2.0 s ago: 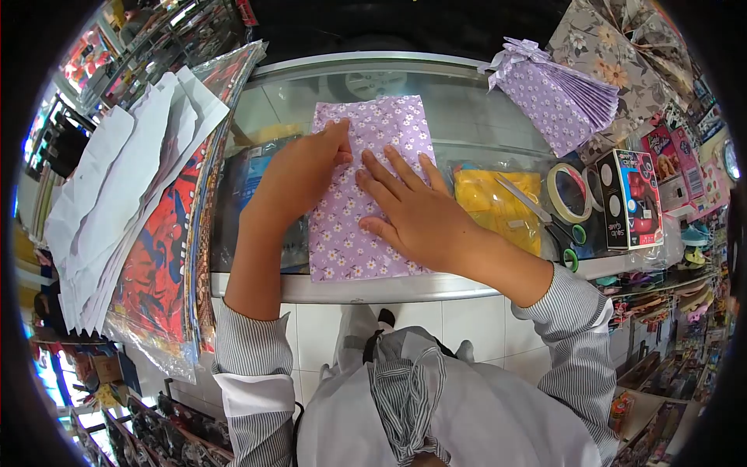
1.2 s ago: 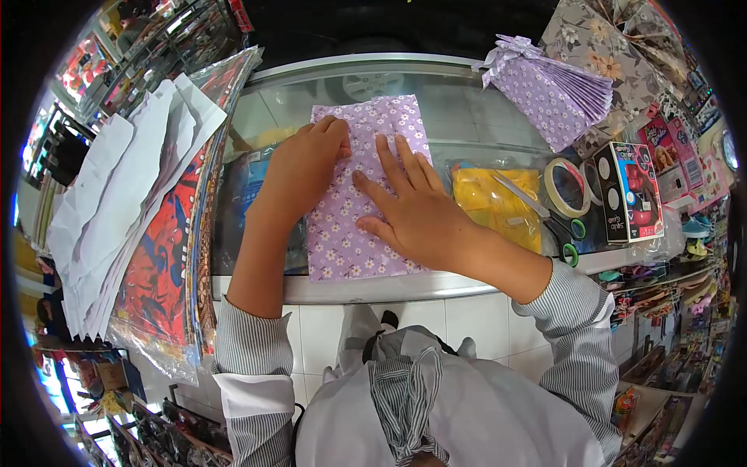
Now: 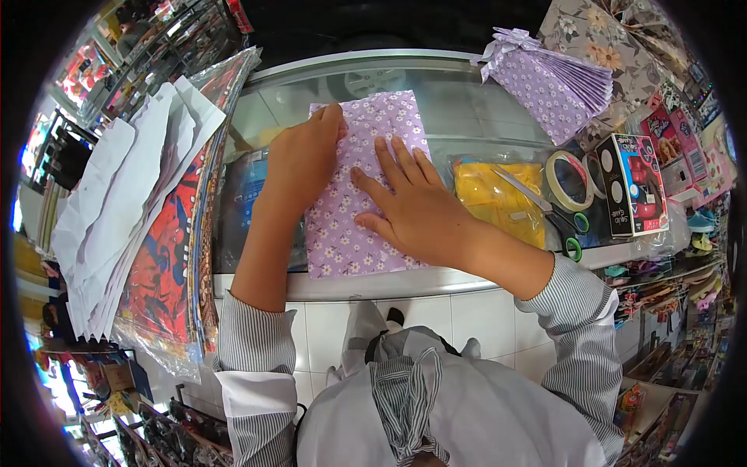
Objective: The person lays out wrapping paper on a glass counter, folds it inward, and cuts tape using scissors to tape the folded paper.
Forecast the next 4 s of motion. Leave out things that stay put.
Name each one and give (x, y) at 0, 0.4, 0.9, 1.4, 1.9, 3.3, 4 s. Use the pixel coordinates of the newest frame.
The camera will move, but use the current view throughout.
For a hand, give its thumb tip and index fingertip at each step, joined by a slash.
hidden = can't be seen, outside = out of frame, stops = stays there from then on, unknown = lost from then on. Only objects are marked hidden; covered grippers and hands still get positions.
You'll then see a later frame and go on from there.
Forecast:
purple floral wrapping paper sheet: (364, 183) (370, 181) (377, 175) stops
left hand: (338, 133)/(332, 127) (326, 110)/(324, 106) (375, 195)/(377, 178) (433, 267)/(434, 241) (400, 247)/(380, 214) (333, 216)/(334, 170) (383, 249)/(378, 181)
right hand: (359, 219)/(356, 171) (361, 214)/(362, 166) (393, 205)/(393, 185) (453, 272)/(461, 250) (678, 179)/(672, 174) (666, 139)/(663, 143) (425, 308)/(434, 236)

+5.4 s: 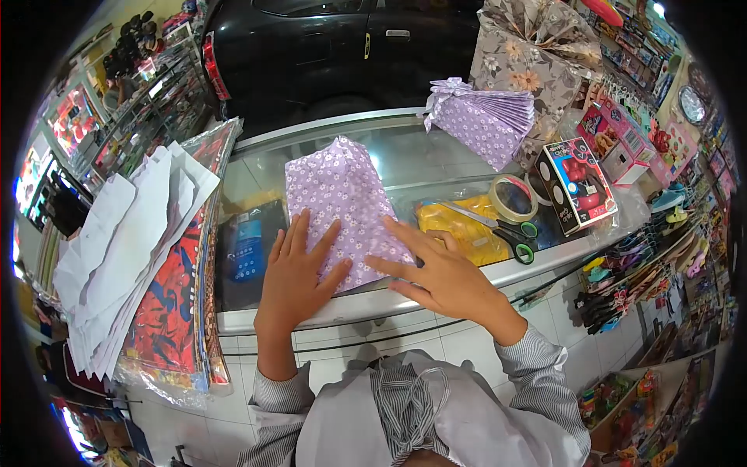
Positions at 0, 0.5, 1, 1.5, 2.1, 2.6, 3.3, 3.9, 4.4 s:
left hand: (343, 263)/(335, 222) (345, 267)/(334, 225) (344, 268)/(324, 216) (332, 266)/(324, 223) (316, 277)/(302, 233) (348, 273)/(346, 231) (350, 271)/(342, 226) (359, 278)/(357, 236) (357, 275)/(358, 237)
right hand: (400, 283)/(385, 246) (388, 306)/(384, 252) (390, 317)/(382, 267) (394, 317)/(389, 277) (392, 315)/(384, 277) (392, 318)/(382, 274) (391, 323)/(373, 268) (418, 333)/(372, 270) (413, 332)/(372, 268)

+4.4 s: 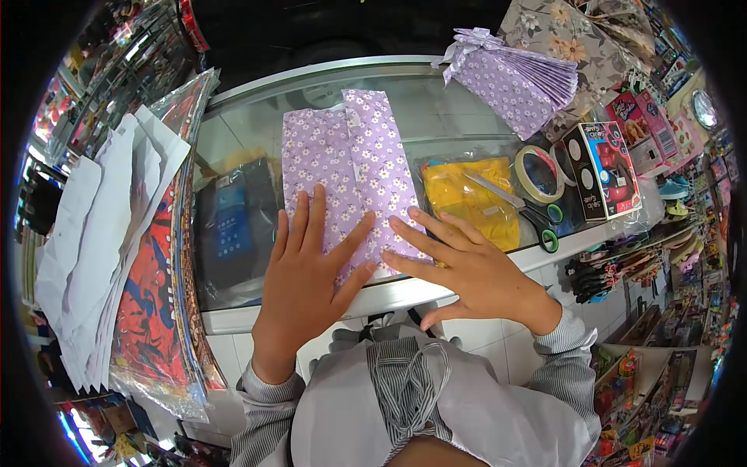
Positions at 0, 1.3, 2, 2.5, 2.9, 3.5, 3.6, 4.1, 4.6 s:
left hand: (366, 264)/(367, 216) (375, 255)/(370, 203) (395, 252)/(388, 199) (396, 252)/(389, 200) unknown
right hand: (429, 327)/(386, 257) (430, 326)/(425, 269) (427, 267)/(431, 254) (408, 194)/(412, 189) (380, 112)/(390, 108) (349, 121)/(343, 137) (351, 103)/(342, 116) (312, 174)/(285, 154) (344, 154)/(318, 127)

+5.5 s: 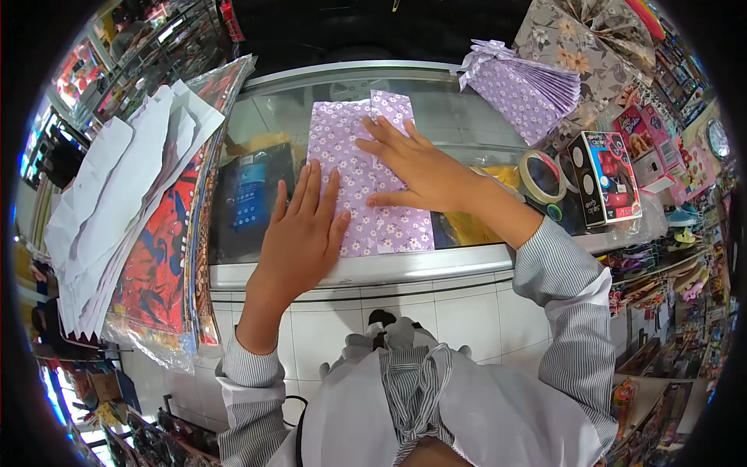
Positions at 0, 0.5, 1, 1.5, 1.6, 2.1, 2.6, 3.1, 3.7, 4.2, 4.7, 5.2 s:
right hand: (370, 207)/(364, 147) (389, 238)/(374, 189) (390, 249)/(370, 187) unknown

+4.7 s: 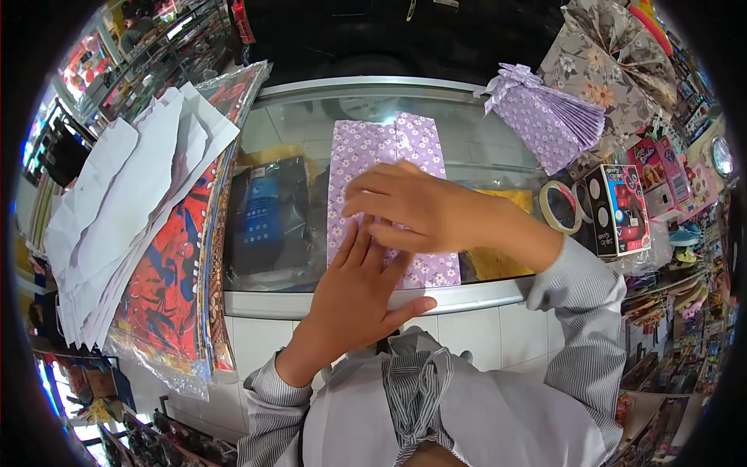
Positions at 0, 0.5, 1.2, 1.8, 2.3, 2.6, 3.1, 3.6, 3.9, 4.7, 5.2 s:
clear tape roll: (560, 207) (560, 207) (560, 207) (560, 207) (560, 207) (560, 207) (565, 211) (555, 215) (554, 245) (557, 260) (543, 243)
left hand: (429, 302)/(414, 235) (432, 302)/(416, 232) (426, 298)/(413, 224) (363, 295)/(329, 232) (363, 333)/(327, 269) (380, 304)/(338, 243) (416, 315)/(411, 252) (462, 286)/(461, 225) (536, 295)/(549, 242) (543, 259)/(542, 255) (491, 235)/(489, 229)
right hand: (376, 240)/(354, 214) (328, 179)/(331, 172) (344, 174)/(329, 154) (346, 184)/(330, 152) (345, 184)/(330, 149) (359, 149)/(352, 115) (586, 232)/(587, 216) (565, 259)/(571, 249) (562, 299)/(568, 285) (561, 306)/(567, 291) (552, 277)/(557, 254)

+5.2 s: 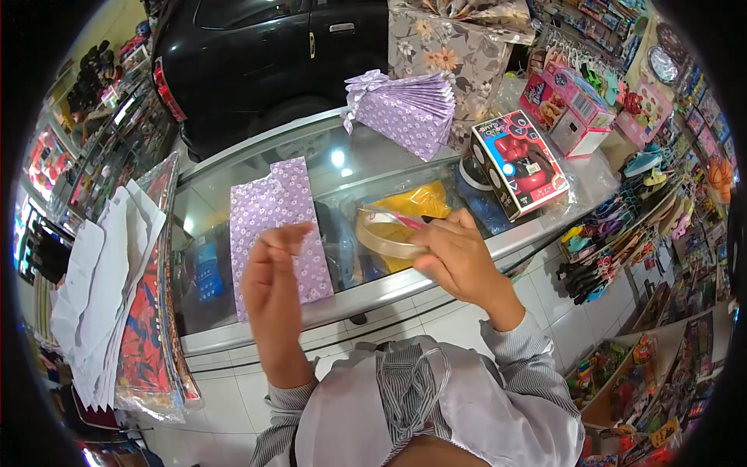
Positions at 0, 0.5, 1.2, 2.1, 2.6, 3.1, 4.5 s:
clear tape roll: (393, 232) (354, 203) (360, 179) (348, 179) stops
scissors with black and green handles: (418, 221) (418, 221) (418, 221) (425, 224) (438, 233) (374, 246) (381, 241)
left hand: (284, 248)/(293, 243) (224, 248)/(235, 242) (254, 267)/(209, 254) (250, 262)/(212, 255) (252, 262)/(221, 255) (254, 268)/(224, 268) (247, 263)/(228, 260)
right hand: (408, 262)/(407, 238) (365, 220)/(355, 204) (371, 214)/(357, 203) (459, 254)/(445, 215) (481, 255)/(465, 229) (390, 238)/(378, 287) (402, 222)/(391, 289)

